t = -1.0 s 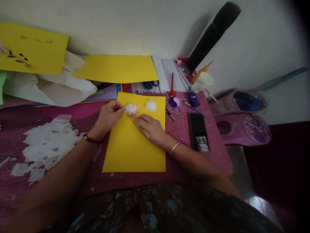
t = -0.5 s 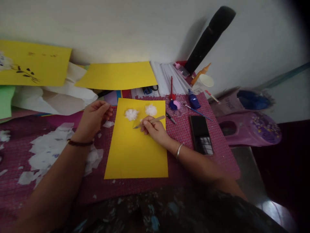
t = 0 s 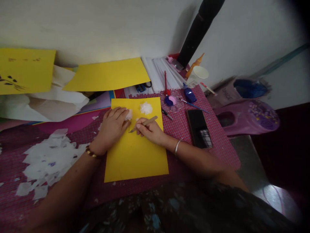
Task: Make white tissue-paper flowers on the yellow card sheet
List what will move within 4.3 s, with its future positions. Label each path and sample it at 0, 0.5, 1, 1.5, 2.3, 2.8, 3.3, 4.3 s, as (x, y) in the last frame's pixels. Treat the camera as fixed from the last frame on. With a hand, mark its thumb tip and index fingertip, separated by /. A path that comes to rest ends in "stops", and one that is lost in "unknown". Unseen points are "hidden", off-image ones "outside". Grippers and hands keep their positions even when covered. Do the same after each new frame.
wooden-handled craft tool: (144, 124) (144, 122) (171, 142) (169, 151) (170, 146) (170, 146) hidden hidden
black smartphone: (199, 129) (199, 129) (199, 129) (199, 129) (196, 124) (195, 122) (199, 124) (200, 128)
left hand: (129, 121)/(131, 112) (134, 124)/(136, 114) (68, 131)/(70, 133) unknown
right hand: (134, 125)/(137, 132) (133, 123)/(136, 129) (170, 137)/(163, 134) (171, 142)/(164, 137) (190, 132)/(204, 120) (192, 129)/(205, 116) (196, 133)/(208, 120) (175, 134)/(169, 129)

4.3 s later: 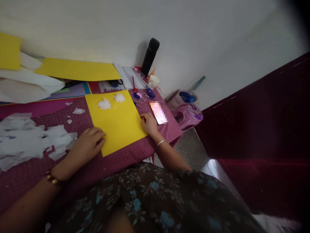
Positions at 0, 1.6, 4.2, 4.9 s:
white tissue-paper square: (78, 111) (78, 111) (81, 124) (82, 116)
left hand: (104, 138)/(105, 138) (106, 143)/(104, 145) (86, 125)/(82, 122) (84, 117)/(83, 116)
right hand: (143, 119)/(139, 117) (137, 108)/(135, 105) unknown

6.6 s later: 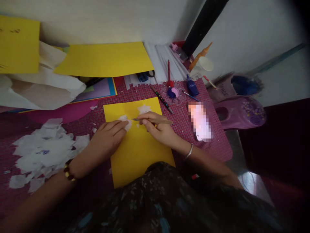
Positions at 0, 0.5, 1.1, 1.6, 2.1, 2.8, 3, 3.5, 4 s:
wooden-handled craft tool: (153, 120) (143, 127) (147, 125) (142, 123) (143, 128) (148, 118) (148, 117) (147, 112) (159, 113)
white tissue-paper square: (124, 120) (110, 109) (127, 120) (126, 107) (129, 115) (127, 118) (125, 119) hidden hidden
left hand: (120, 134)/(127, 134) (110, 109)/(108, 113) (124, 118)/(124, 121) (122, 109)/(123, 108) (126, 115)/(126, 117) (124, 119)/(128, 122) (117, 115)/(118, 117) (126, 126)/(123, 124) (124, 126)/(125, 126)
right hand: (142, 120)/(135, 121) (136, 130)/(128, 127) (141, 126)/(132, 124) (138, 125)/(129, 123) (136, 131)/(128, 130) (138, 117)/(133, 121) (138, 116)/(136, 122) (134, 113)/(137, 116) (149, 111)/(149, 114)

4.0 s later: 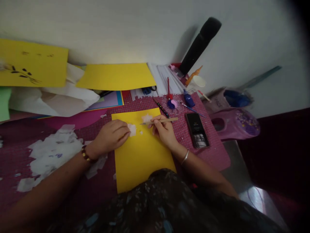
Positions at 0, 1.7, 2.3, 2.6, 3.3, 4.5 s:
wooden-handled craft tool: (161, 121) (160, 126) (162, 127) (151, 130) (150, 131) (146, 129)
left hand: (129, 132)/(130, 133) (104, 184)/(107, 185) (98, 186)/(104, 183) (102, 182)/(106, 182) (117, 156)/(119, 155) (116, 158)/(120, 159)
right hand: (153, 119)/(153, 121) (156, 120)/(157, 127) (151, 123)/(153, 125) (143, 131)/(142, 128) (143, 133)/(140, 134) (142, 130)/(137, 132)

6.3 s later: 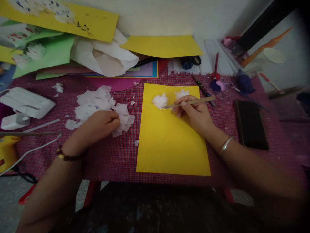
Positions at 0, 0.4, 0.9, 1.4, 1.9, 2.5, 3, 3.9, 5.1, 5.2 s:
white tissue-paper square: hidden hidden hidden (120, 120) (118, 112) (123, 116) (124, 118) (139, 140) stops
left hand: (120, 122)/(113, 129) (119, 119)/(113, 126) (123, 129)/(125, 126) (119, 120)/(119, 122) (124, 115)/(120, 111) (127, 117)/(123, 117) (124, 117)/(122, 120) (139, 137)/(142, 141) stops
right hand: (177, 100)/(177, 104) (177, 100)/(176, 104) (176, 100)/(176, 104) (177, 100)/(176, 104) (178, 100)/(176, 104) (180, 98)/(178, 105) (182, 98)/(177, 104) (190, 95)/(184, 101) (186, 97)/(181, 102) (182, 99)/(177, 105)

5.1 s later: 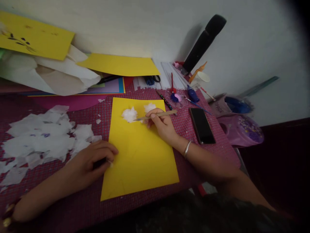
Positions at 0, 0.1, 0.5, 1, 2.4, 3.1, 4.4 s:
wooden-handled craft tool: (157, 115) (155, 117) (151, 118) (164, 113) (194, 140) (174, 128) (167, 132)
white tissue-paper square: (109, 162) (111, 162) (112, 162) (111, 162) (111, 185) (108, 161) (115, 138)
left hand: (109, 159)/(110, 165) (110, 159)/(111, 165) (110, 158)/(112, 164) (110, 158)/(112, 164) (108, 193)/(116, 196) (112, 189)/(107, 178) unknown
right hand: (149, 113)/(148, 117) (147, 115)/(145, 119) (144, 117)/(142, 121) (157, 108)/(155, 115) (184, 134)/(182, 139) (172, 133)/(164, 130) (173, 132)/(166, 128)

